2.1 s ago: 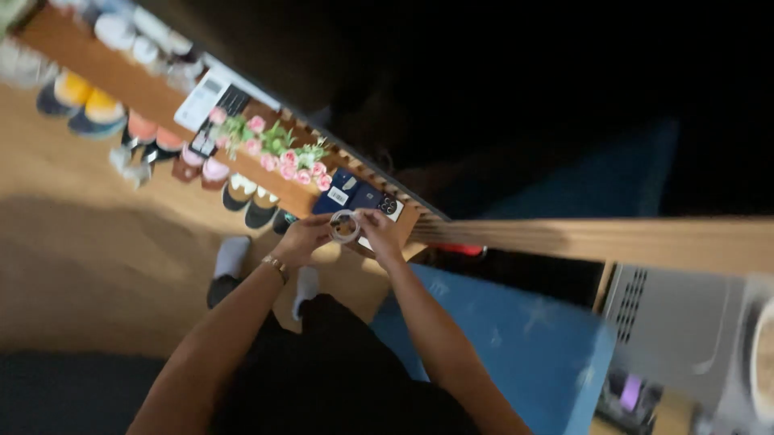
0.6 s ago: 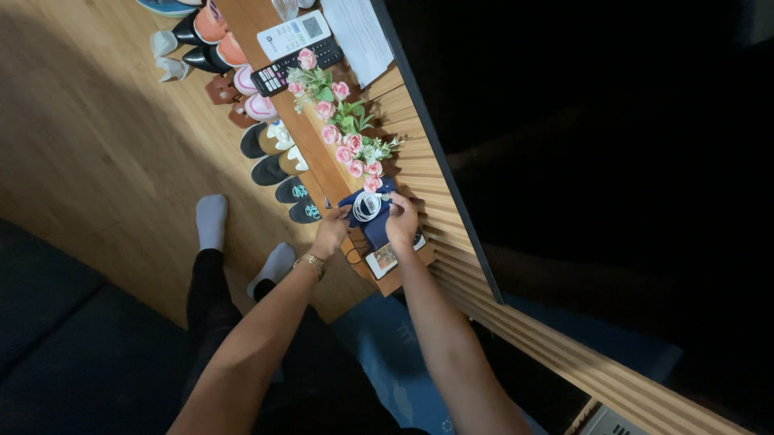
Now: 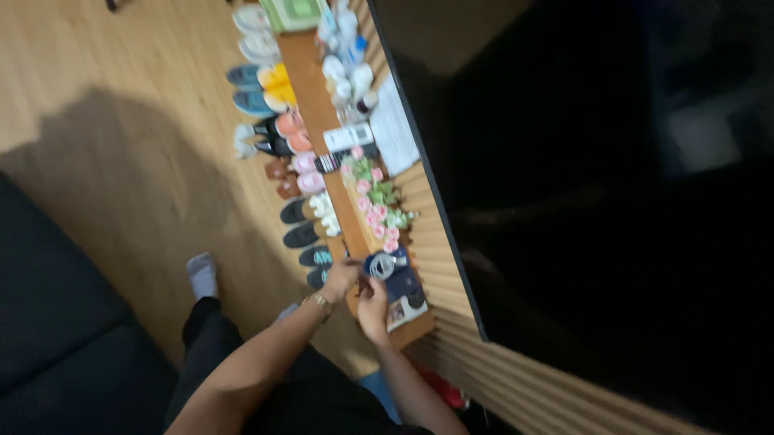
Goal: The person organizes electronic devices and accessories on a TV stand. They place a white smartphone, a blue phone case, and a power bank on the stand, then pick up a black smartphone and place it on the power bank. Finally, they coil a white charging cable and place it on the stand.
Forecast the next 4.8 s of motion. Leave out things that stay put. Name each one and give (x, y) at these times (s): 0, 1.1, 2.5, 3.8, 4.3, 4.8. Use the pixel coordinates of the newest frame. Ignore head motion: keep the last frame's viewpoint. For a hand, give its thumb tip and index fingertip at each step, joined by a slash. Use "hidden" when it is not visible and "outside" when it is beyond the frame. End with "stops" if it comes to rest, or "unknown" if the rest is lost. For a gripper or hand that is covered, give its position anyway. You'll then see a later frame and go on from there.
left hand: (363, 268)/(365, 263) (81, 95)/(98, 100) outside outside outside outside
right hand: (367, 285)/(363, 276) (114, 115)/(105, 112) outside outside outside outside

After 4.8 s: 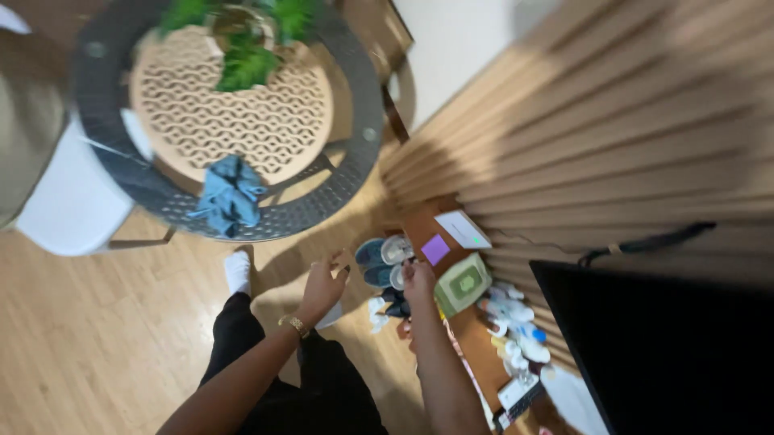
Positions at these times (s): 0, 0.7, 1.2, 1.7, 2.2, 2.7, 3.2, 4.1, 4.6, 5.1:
blue cleaning cloth: (230, 195) (280, 226) (358, 234) (368, 187) (358, 169) (354, 201) (387, 249) (335, 185) (343, 162) (319, 212)
leafy plant in white pot: (239, 34) (239, 34) (239, 34) (338, 128) (332, 129) (339, 165) (300, 160) stops
left hand: (347, 270)/(341, 250) (279, 220)/(273, 206) (338, 218)/(347, 208) (310, 149)/(342, 163) (293, 130)/(326, 137) (311, 166)/(314, 156) (304, 217)/(306, 206) (325, 168)/(340, 184) (332, 149)/(343, 168) (303, 166)/(310, 161)
right hand: (406, 261)/(411, 269) (310, 232)/(316, 227) (379, 225)/(370, 224) (367, 178)/(387, 161) (341, 174)/(349, 167) (349, 200)/(347, 191) (405, 241)/(399, 239) (345, 182)/(354, 175) (353, 157)/(361, 151) (324, 203)/(336, 192)

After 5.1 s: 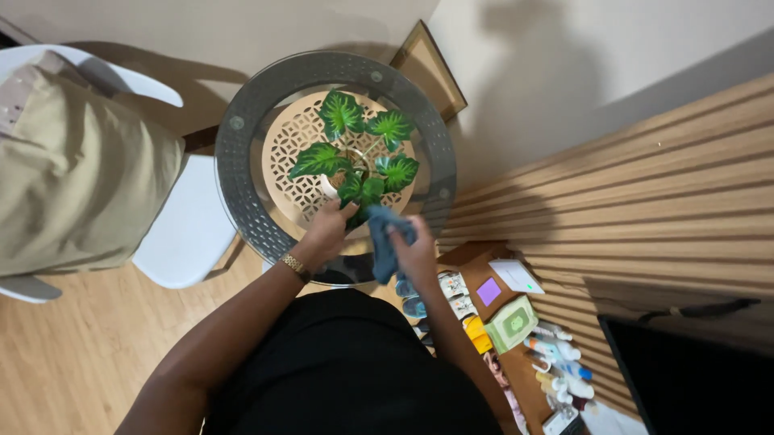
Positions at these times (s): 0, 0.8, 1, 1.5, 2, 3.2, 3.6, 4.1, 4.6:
blue cleaning cloth: (387, 238) (348, 214) (375, 219) (379, 243) (379, 256) (353, 224) (348, 226) (325, 227) (324, 237)
left hand: (357, 205)/(358, 202) (353, 232)/(355, 204) (365, 238)/(363, 206) (364, 228)/(369, 218) (321, 243)/(319, 224) (320, 200)/(342, 207) (315, 225)/(332, 227) (302, 229)/(320, 240) (302, 230)/(321, 242)
right hand: (385, 232)/(392, 222) (343, 218)/(347, 205) (370, 212)/(379, 205) (378, 240)/(386, 231) (384, 242)/(393, 238) (352, 222)/(364, 212) (345, 215)/(352, 208) (322, 223)/(329, 217) (324, 236)/(331, 228)

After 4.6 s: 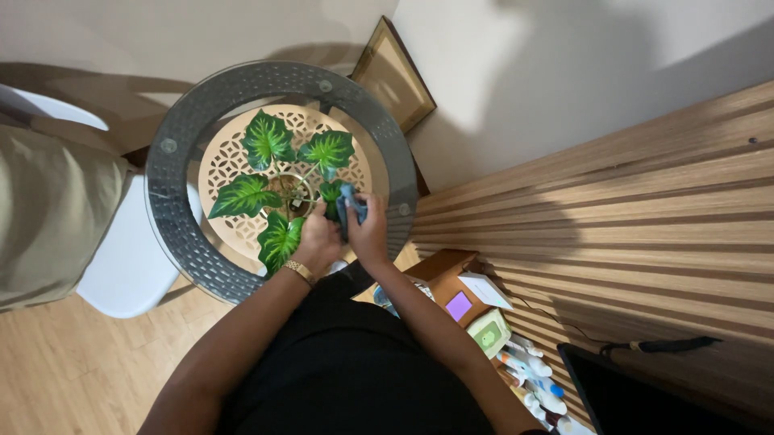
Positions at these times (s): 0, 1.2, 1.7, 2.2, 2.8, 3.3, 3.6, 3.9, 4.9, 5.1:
blue cleaning cloth: (348, 208) (324, 211) (369, 218) (413, 203) (295, 217) (259, 234) (242, 265) (267, 256) (292, 255) (304, 245)
left hand: (324, 200)/(345, 211) (305, 205)/(328, 210) (296, 207)/(314, 207) (311, 267)/(333, 266) (225, 214)/(265, 218) (203, 269)/(261, 254) (191, 281)/(248, 282) (228, 275)/(253, 285) (273, 252)/(282, 248) (276, 260)/(286, 254)
right hand: (348, 207)/(356, 197) (318, 219)/(323, 205) (369, 201)/(380, 198) (424, 178)/(438, 172) (267, 214)/(286, 194) (255, 238)/(262, 225) (241, 267)/(242, 254) (257, 246)/(267, 236) (289, 256)/(302, 244) (303, 241)/(313, 229)

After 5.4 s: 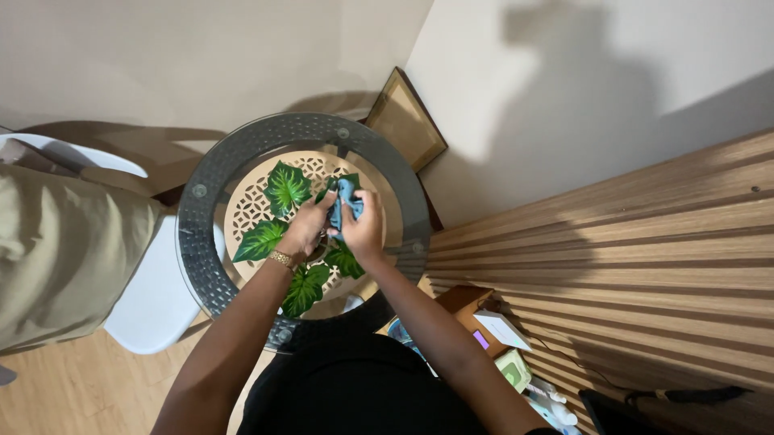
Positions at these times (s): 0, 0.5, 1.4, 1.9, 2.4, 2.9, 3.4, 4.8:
blue cleaning cloth: (345, 204) (338, 198) (335, 163) (374, 173) (335, 146) (298, 162) (327, 143) (379, 200)
left hand: (338, 191)/(341, 202) (340, 196)/(337, 214) (325, 174)/(319, 188) (296, 177)/(286, 162) (215, 137)/(232, 138) (260, 136)/(303, 147) (293, 134)/(332, 146) (348, 144)/(359, 153)
right hand: (345, 202)/(353, 193) (347, 192)/(353, 182) (329, 171)/(341, 157) (379, 146)/(380, 153) (327, 120)/(345, 114) (297, 167)/(302, 152) (328, 148)/(330, 135) (379, 199)/(384, 190)

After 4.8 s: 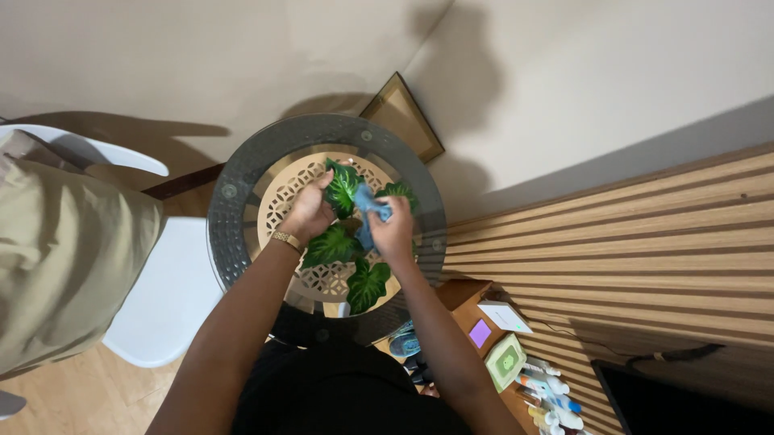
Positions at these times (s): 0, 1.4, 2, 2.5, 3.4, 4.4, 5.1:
blue cleaning cloth: (369, 214) (307, 240) (290, 221) (351, 244) (333, 225) (288, 266) (299, 228)
left hand: (332, 165)/(341, 173) (290, 236)/(294, 240) (280, 203)/(294, 208) (307, 210)/(313, 218) (296, 226)/(318, 227) (250, 229)/(295, 227) (230, 231)/(267, 229)
right hand: (369, 214)/(373, 204) (304, 239)/(306, 226) (298, 234)/(295, 223) (351, 241)/(359, 231) (328, 228)/(335, 219) (295, 275)/(289, 263) (303, 238)/(300, 225)

